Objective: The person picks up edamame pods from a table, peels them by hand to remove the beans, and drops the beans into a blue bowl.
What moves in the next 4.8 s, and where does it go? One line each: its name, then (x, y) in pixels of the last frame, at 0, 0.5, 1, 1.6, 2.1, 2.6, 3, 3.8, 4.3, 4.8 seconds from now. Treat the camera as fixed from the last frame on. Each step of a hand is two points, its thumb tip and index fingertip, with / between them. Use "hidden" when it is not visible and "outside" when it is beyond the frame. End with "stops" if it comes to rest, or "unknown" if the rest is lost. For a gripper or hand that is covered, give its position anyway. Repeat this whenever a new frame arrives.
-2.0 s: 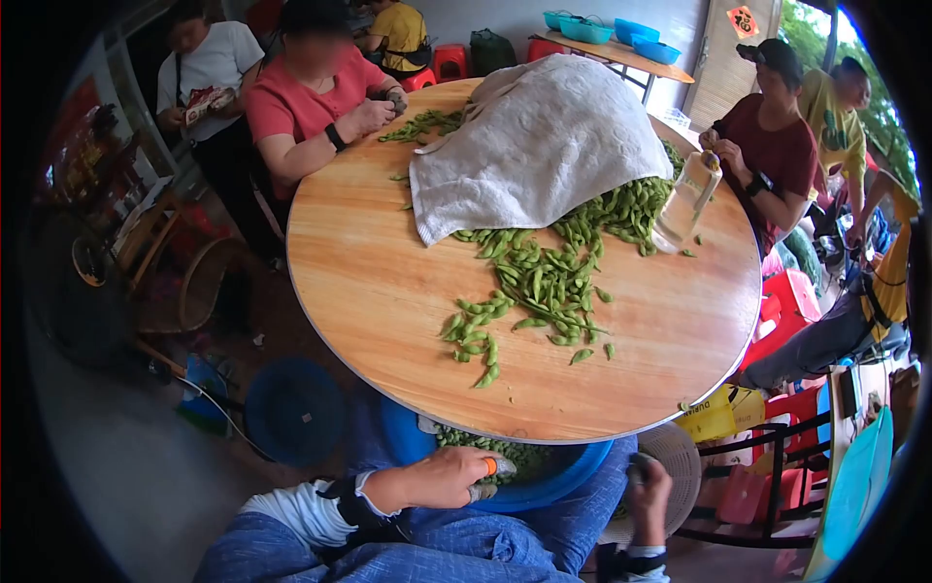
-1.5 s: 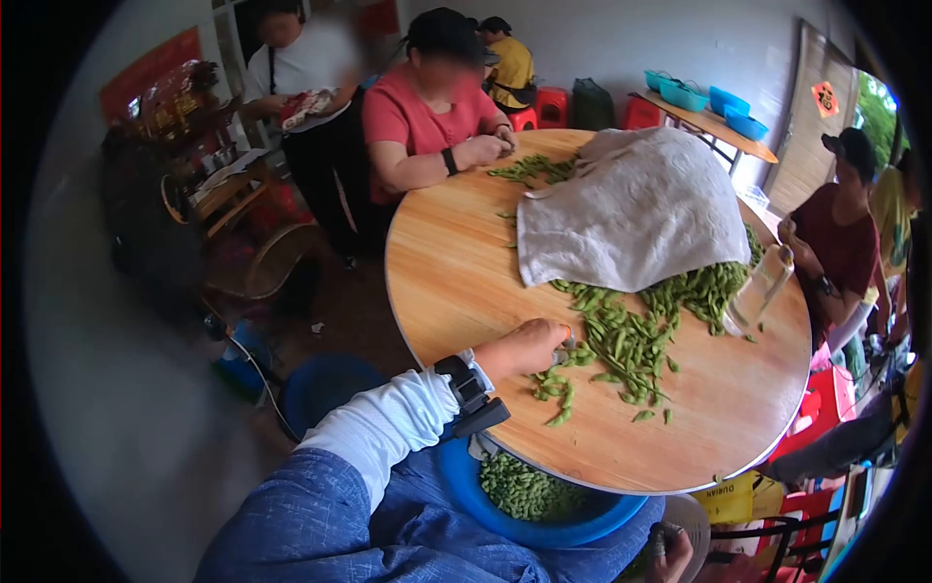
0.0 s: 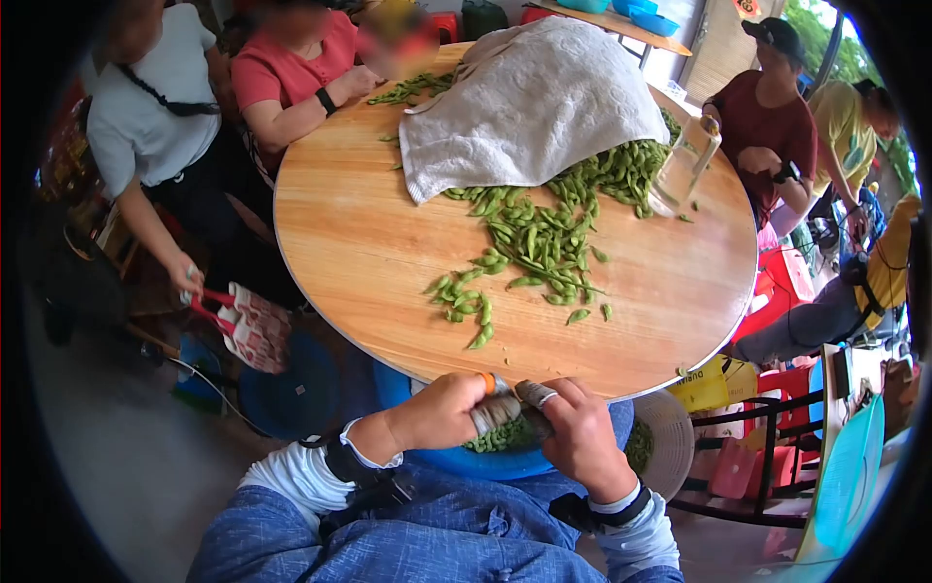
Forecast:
green edamame pod: (514, 395) (527, 415) (527, 421) (528, 419) (524, 407) (528, 404) (522, 411) (505, 415) hidden hidden
left hand: (506, 403)/(511, 401) (516, 431)/(528, 425) (511, 436)/(532, 428) (514, 428)/(527, 413) (510, 405)/(518, 406) (514, 403)/(517, 418) (505, 421)/(521, 421) (494, 420)/(509, 416) (483, 345)/(480, 329) (480, 293)/(483, 302)
right hand: (548, 421)/(529, 386) (548, 430)/(535, 413) (550, 435)/(537, 415) (545, 427)/(539, 409) (541, 421)/(532, 406) (551, 414)/(541, 403) (536, 418)/(529, 411) (515, 430)/(511, 420) (676, 455)/(680, 444) (569, 412)/(562, 396)

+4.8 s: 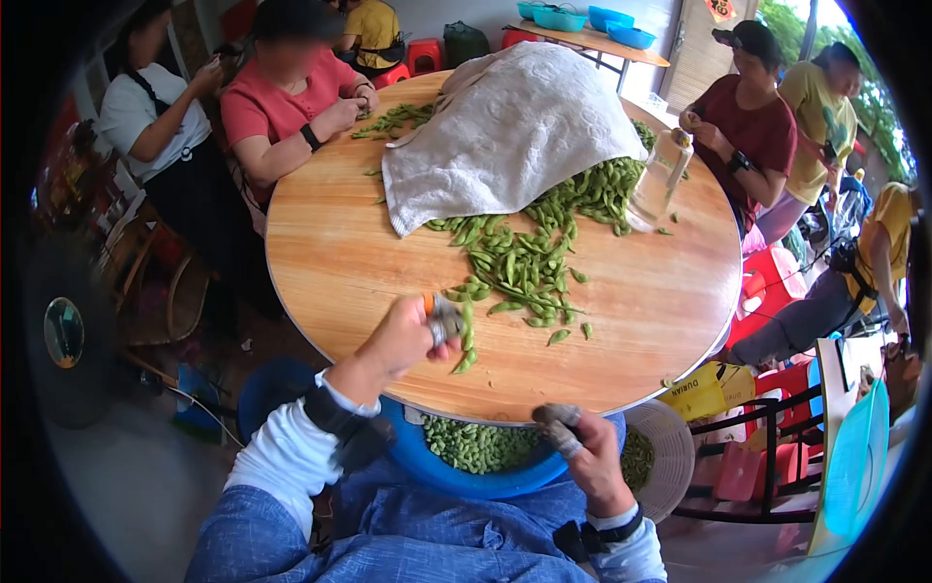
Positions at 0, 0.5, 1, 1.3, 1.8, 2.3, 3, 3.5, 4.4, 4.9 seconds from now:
green edamame pod: (465, 319) (504, 429) (500, 438) (507, 426) (500, 429) (501, 425) (491, 450) (487, 447) (481, 443) (654, 439)
left hand: (458, 320)/(462, 329) (493, 429)/(490, 436) (488, 439)/(487, 443) (476, 448)/(481, 427) (482, 422)/(496, 436) (487, 416)/(492, 437) (490, 457)/(490, 459) (473, 433)/(488, 419) (470, 444)/(482, 442) (464, 495)/(477, 494)
right hand: (548, 428)/(543, 414) (520, 437)/(508, 427) (513, 444)/(501, 433) (516, 433)/(508, 421) (513, 446)/(502, 429) (507, 435)/(500, 424) (497, 451)/(490, 452) (489, 442)/(482, 422) (490, 444)/(485, 443) (667, 446)/(663, 444)

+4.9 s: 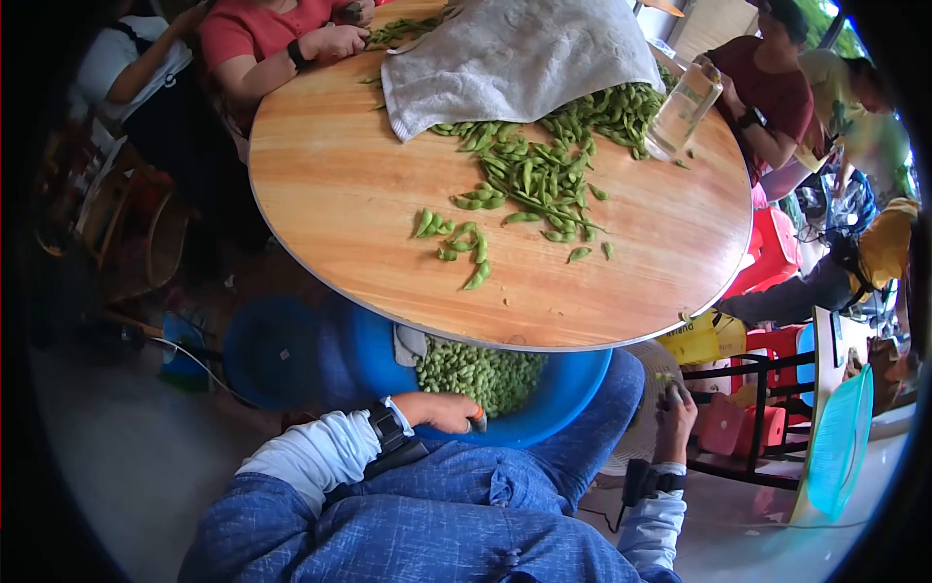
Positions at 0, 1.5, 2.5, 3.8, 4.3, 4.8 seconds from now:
green edamame pod: hidden (474, 200) (517, 351) (515, 361) (511, 370) (511, 375)
left hand: (467, 431)/(479, 430) (463, 199)/(462, 190) (495, 350)/(497, 342) (495, 387)/(512, 348) (496, 382)/(507, 371) (481, 397)/(491, 375)
right hand: (675, 386)/(671, 383) (544, 375)/(542, 357) (528, 369)/(513, 352) (522, 380)/(514, 357) (519, 389)/(508, 367) (522, 390)/(508, 368)

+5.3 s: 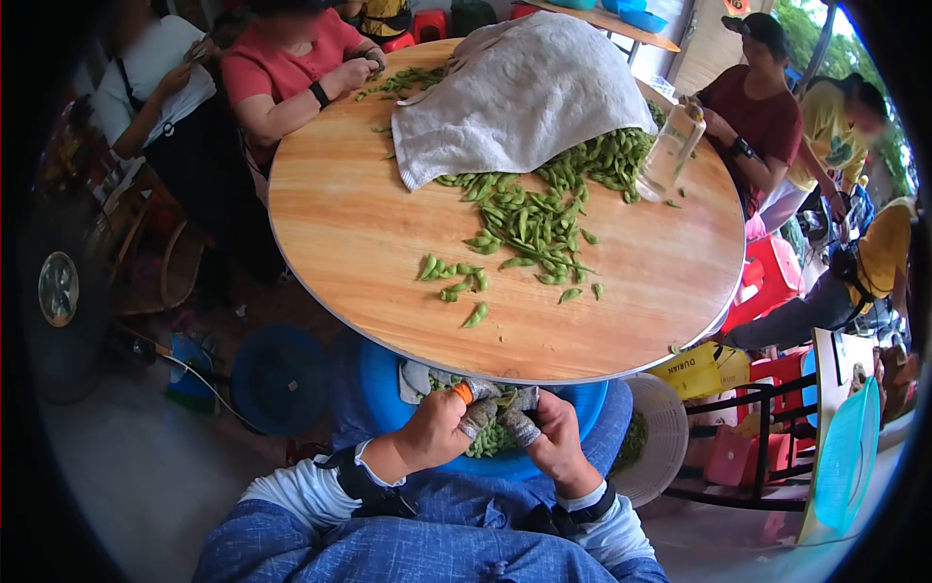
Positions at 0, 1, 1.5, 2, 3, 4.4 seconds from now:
green edamame pod: (504, 399) (595, 416) hidden hidden hidden hidden
green edamame pod: hidden hidden hidden (460, 235) (493, 281) (518, 372)
left hand: (487, 401)/(500, 387) (473, 433)/(486, 416) (452, 269)/(455, 260) (448, 246)/(445, 236) (490, 286)/(489, 279) (489, 388)/(498, 372)
right hand: (508, 418)/(499, 398) (593, 412)/(590, 411) (643, 432)/(640, 426) (600, 420)/(592, 405) (509, 335)/(507, 326) (524, 382)/(519, 371)

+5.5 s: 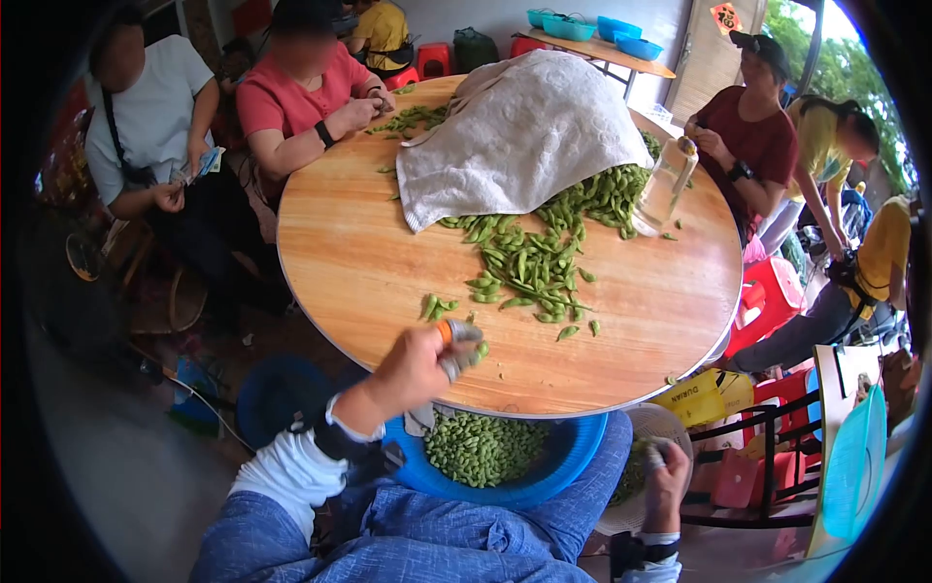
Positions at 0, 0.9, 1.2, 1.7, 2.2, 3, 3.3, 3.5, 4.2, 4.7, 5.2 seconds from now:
green edamame pod: hidden (469, 292) (470, 299) (521, 409) (529, 410) (529, 415) (528, 425) (521, 436) (515, 434) hidden hidden
left hand: (476, 356)/(479, 337) (477, 301)/(471, 291) (467, 282)/(466, 279) (518, 413)/(516, 404) (515, 408)/(513, 405) (509, 424)/(508, 411) (503, 435)/(494, 426) (504, 446)/(498, 429) (512, 438)/(509, 433) (477, 467)/(494, 451) (475, 291)/(477, 283)
right hand: (649, 447)/(645, 445) (565, 436)/(563, 418) (544, 426)/(542, 403) (539, 410)/(532, 394) (537, 425)/(527, 414) (544, 431)/(540, 422) (542, 440)/(541, 439) (538, 450)/(537, 448) (535, 459)/(529, 451) (528, 466)/(531, 458) (644, 464)/(638, 460)

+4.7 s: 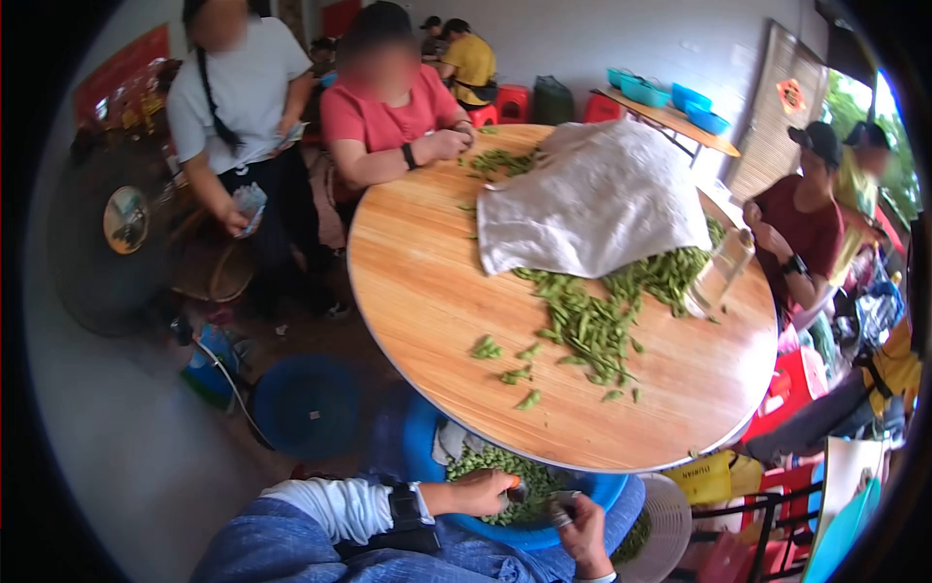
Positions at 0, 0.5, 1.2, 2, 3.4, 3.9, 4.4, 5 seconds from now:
green edamame pod: hidden (546, 333) (557, 453) (565, 471) (551, 475) (524, 486) hidden hidden
green edamame pod: (529, 351) (529, 351) (529, 351) (529, 351) (529, 351) (529, 351) (536, 342) (562, 460)
left hand: (501, 503)/(520, 491) (539, 343)/(542, 336) (549, 451)/(552, 443) (555, 477)/(557, 464) (536, 486)/(549, 465) (503, 490)/(516, 480) (531, 349)/(531, 337) (559, 463)/(555, 460)
right hand: (550, 510)/(554, 503) (654, 525)/(649, 521) (572, 478)/(563, 469) (566, 476)/(562, 470) (555, 490)/(552, 472) (541, 498)/(542, 492) (659, 522)/(657, 520) (579, 477)/(567, 464)

